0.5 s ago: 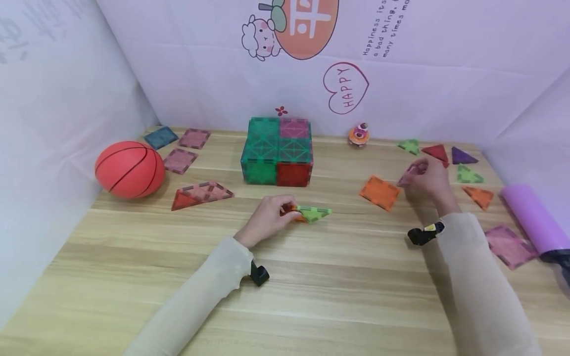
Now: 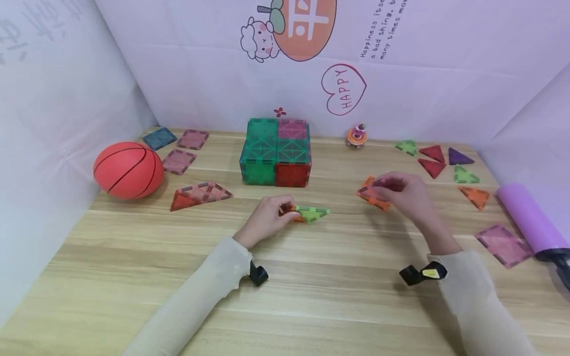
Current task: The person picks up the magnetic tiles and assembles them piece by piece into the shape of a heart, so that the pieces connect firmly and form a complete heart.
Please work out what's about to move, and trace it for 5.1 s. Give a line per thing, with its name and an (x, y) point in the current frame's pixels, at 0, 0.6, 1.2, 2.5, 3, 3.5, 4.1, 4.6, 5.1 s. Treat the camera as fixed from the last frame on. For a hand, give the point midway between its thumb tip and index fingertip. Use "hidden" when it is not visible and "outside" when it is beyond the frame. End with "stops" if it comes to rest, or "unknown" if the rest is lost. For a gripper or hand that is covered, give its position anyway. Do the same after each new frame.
joined orange and green triangle tiles: (306, 214) (305, 214) (305, 213) (304, 214) (305, 214) (289, 214) (226, 214) (191, 217) (190, 217)
pink triangle tile: (371, 193) (326, 218) (326, 218) (328, 220) (330, 220) (313, 216) (254, 212) (219, 212) (219, 212)
red triangle tile: (432, 168) (432, 168) (432, 168) (426, 176) (430, 181) (433, 184) (418, 183) (363, 196) (317, 213)
left hand: (304, 215) (303, 213) (302, 213) (302, 214) (303, 214) (286, 216) (224, 218) (187, 221) (188, 222)
right hand: (377, 187) (327, 218) (326, 215) (435, 186) (440, 184) (436, 190) (425, 181) (366, 195) (322, 211)

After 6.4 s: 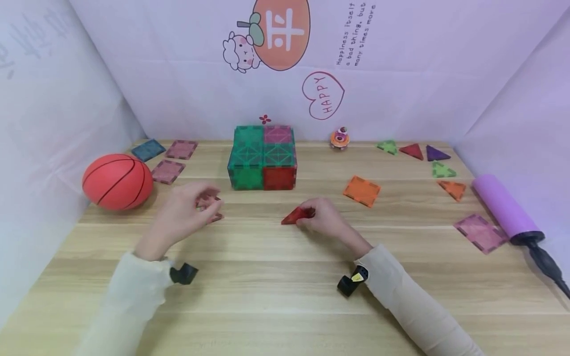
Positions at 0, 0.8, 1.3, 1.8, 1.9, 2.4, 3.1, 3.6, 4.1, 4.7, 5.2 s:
orange triangle tile: (452, 189) (452, 189) (452, 189) (431, 188) (432, 189) (415, 192) (313, 202) (303, 207) stops
left hand: (228, 198) (293, 219) stops
right hand: (302, 220) (314, 207) (430, 184) (443, 192) (443, 191) (422, 185) (324, 203) (315, 208) (398, 165) (442, 168) (438, 164)

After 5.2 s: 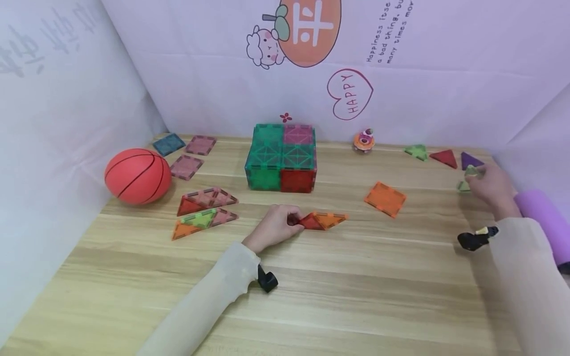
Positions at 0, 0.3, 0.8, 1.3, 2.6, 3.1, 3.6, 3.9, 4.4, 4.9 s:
red triangle tile: (310, 222) (310, 221) (310, 221) (310, 221) (285, 228) (225, 239) (192, 243) stops
orange triangle tile: (328, 220) (327, 219) (328, 219) (328, 220) (303, 227) (244, 234) (207, 235) stops
light green triangle tile: (469, 178) (435, 186) (355, 224) (343, 226) (321, 231) (264, 234) (229, 233) stops
purple triangle tile: (470, 160) (470, 160) (470, 160) (470, 160) (470, 160) (468, 163) (466, 171) (465, 176) (451, 181) (429, 204)
left hand: (310, 226) (310, 226) (310, 226) (310, 226) (299, 228) (239, 236) (200, 239) (200, 239) (204, 228) (248, 208)
right hand: (475, 173) (441, 180) (365, 222) (348, 224) (411, 180) (478, 183) unknown

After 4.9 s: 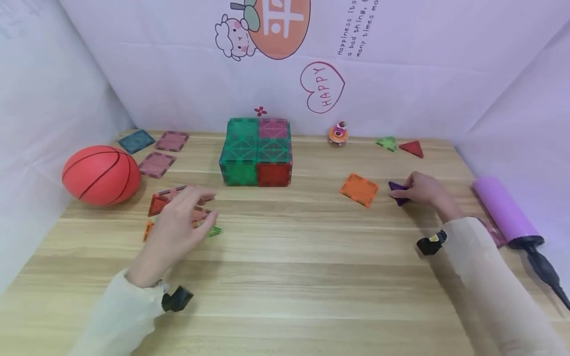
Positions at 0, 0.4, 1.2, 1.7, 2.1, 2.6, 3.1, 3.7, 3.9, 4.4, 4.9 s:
purple triangle tile: (399, 193) (393, 203) (304, 213) (295, 216) stops
light green triangle tile: (387, 143) (387, 143) (387, 143) (387, 143) (387, 143) (386, 142) (389, 160) (389, 162) (389, 163) (385, 161) (382, 163)
left hand: (221, 204) (271, 205) (312, 218) (297, 218) stops
right hand: (405, 191) (396, 201) (308, 215) (320, 195) (378, 158) (385, 163) (392, 173) (394, 162) (391, 163) (388, 159) (388, 158)

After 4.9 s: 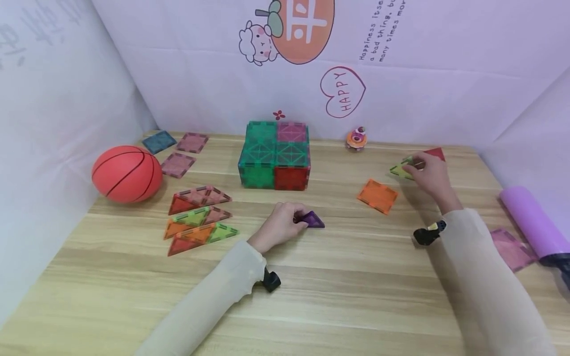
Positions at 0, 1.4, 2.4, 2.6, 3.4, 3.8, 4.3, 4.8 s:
light green triangle tile: (403, 169) (330, 217) stops
red triangle tile: (435, 153) (435, 153) (426, 158) (423, 171) (425, 185) (425, 181) (428, 189) (357, 220)
right hand: (409, 164) (357, 203) (429, 170) (426, 181) (431, 184) (425, 179) (427, 185) (360, 217)

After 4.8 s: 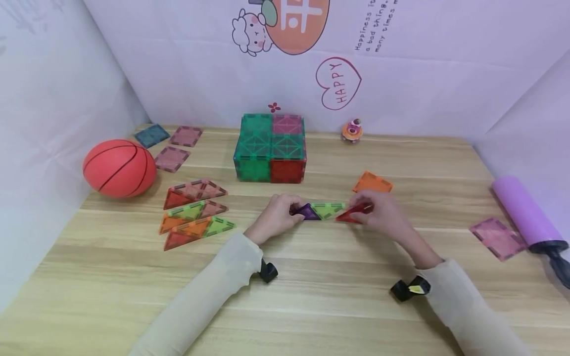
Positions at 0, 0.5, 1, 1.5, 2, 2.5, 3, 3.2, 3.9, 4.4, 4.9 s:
orange triangle tile: (194, 228) (194, 228) (194, 228) (194, 228) (194, 228) (194, 228) (194, 228) (194, 228) (203, 225) (238, 227) (330, 228)
light green triangle tile: (218, 226) (218, 226) (218, 226) (218, 226) (218, 226) (218, 226) (218, 226) (218, 226) (220, 226) (251, 231) (337, 235)
red triangle tile: (354, 213) (340, 213) (345, 211) (347, 213) (347, 212) (345, 210) (345, 205) stops
orange square tile: (372, 185) (372, 185) (372, 185) (369, 187) (379, 201) (359, 221) (359, 216) stops
left hand: (310, 215) (310, 214) (313, 211) (313, 211) (313, 210) (314, 209) (313, 199) (304, 197) (220, 218) (247, 231) (334, 232)
right hand: (356, 210) (338, 210) (346, 208) (374, 189) (378, 204) (363, 219) stops

